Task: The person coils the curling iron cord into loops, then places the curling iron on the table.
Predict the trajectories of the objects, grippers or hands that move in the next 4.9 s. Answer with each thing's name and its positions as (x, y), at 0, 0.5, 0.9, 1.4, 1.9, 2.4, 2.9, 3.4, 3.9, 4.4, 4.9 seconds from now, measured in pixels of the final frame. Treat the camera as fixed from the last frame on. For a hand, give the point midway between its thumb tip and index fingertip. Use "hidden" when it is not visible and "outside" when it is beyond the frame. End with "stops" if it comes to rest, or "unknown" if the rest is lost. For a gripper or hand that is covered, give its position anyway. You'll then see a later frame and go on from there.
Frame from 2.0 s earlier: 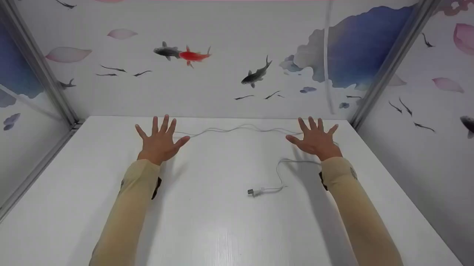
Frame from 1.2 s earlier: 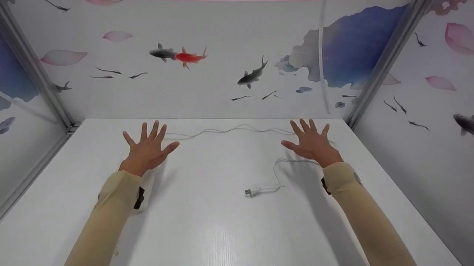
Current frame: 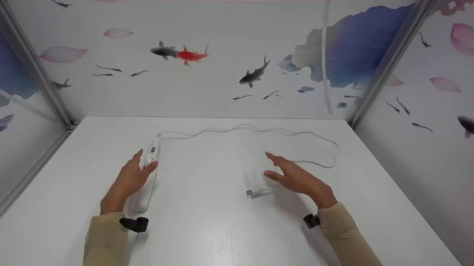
white curling iron with cord: (150, 171) (150, 171) (149, 171) (148, 170) (149, 168) (152, 162) (161, 156) (176, 155) (188, 155) stops
left hand: (154, 156) (154, 166) (158, 174) (155, 175) (155, 172) (161, 166) (170, 158) (185, 157) (197, 158) stops
right hand: (269, 164) (259, 186) (257, 194) (261, 194) (270, 192) (291, 183) (311, 181) (326, 176) (335, 172) (326, 163) (291, 149)

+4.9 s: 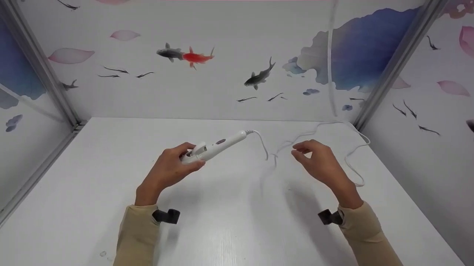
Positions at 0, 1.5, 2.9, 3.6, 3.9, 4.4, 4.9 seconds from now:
white curling iron with cord: (197, 157) (205, 163) (220, 172) (218, 169) (223, 181) (226, 178) (222, 166)
left hand: (206, 158) (214, 166) (222, 175) (222, 173) (225, 186) (227, 182) (225, 169)
right hand: (296, 152) (255, 176) (262, 160) (269, 173) (273, 175) (267, 164) (265, 164)

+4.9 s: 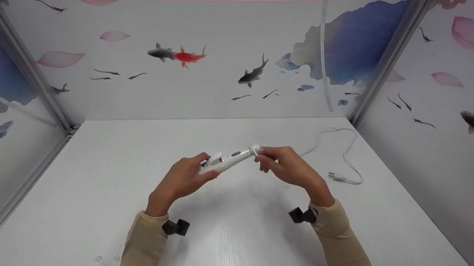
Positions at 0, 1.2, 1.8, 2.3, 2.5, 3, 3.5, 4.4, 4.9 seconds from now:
white curling iron with cord: (216, 166) (221, 182) (223, 172) (218, 164) (214, 162) (213, 164) (217, 177) (222, 183) (216, 167)
left hand: (220, 169) (223, 186) (226, 177) (222, 168) (220, 166) (220, 168) (223, 181) (227, 187) (222, 171)
right hand: (259, 162) (266, 167) (262, 158) (259, 160) (258, 163) (265, 169) (271, 163) (261, 157) (260, 154)

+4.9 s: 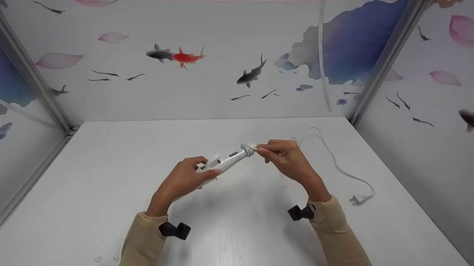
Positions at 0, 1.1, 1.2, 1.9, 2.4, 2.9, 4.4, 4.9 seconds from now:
white curling iron with cord: (215, 167) (213, 167) (214, 169) (225, 184) (225, 177) (215, 163) (221, 171) (228, 184)
left hand: (220, 171) (219, 171) (221, 172) (230, 188) (228, 179) (219, 165) (228, 174) (231, 186)
right hand: (259, 154) (262, 169) (264, 167) (262, 162) (258, 160) (257, 159) (264, 161) (261, 162)

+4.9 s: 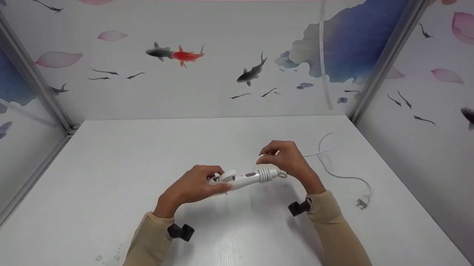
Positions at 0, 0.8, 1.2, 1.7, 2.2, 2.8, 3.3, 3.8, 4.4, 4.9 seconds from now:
white curling iron with cord: (228, 183) (224, 173) (220, 167) (211, 159) (209, 159) (206, 160) (219, 173) (224, 178) (227, 182) (224, 170)
left hand: (232, 185) (227, 176) (224, 169) (215, 161) (214, 160) (213, 162) (224, 175) (229, 181) (231, 185) (229, 172)
right hand: (261, 160) (257, 157) (253, 156) (252, 158) (256, 167) (261, 165) (265, 160) (262, 149) (259, 150) (257, 147)

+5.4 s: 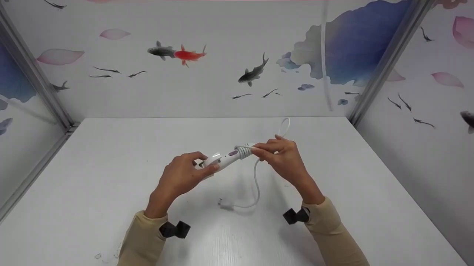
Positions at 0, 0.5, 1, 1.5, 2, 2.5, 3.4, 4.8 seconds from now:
white curling iron with cord: (214, 165) (210, 157) (211, 156) (217, 165) (222, 178) (221, 182) (216, 171) (212, 158)
left hand: (218, 166) (214, 157) (216, 156) (223, 165) (228, 178) (225, 185) (218, 173) (217, 158)
right hand: (256, 150) (250, 158) (251, 166) (255, 167) (257, 163) (255, 165) (251, 159) (246, 157)

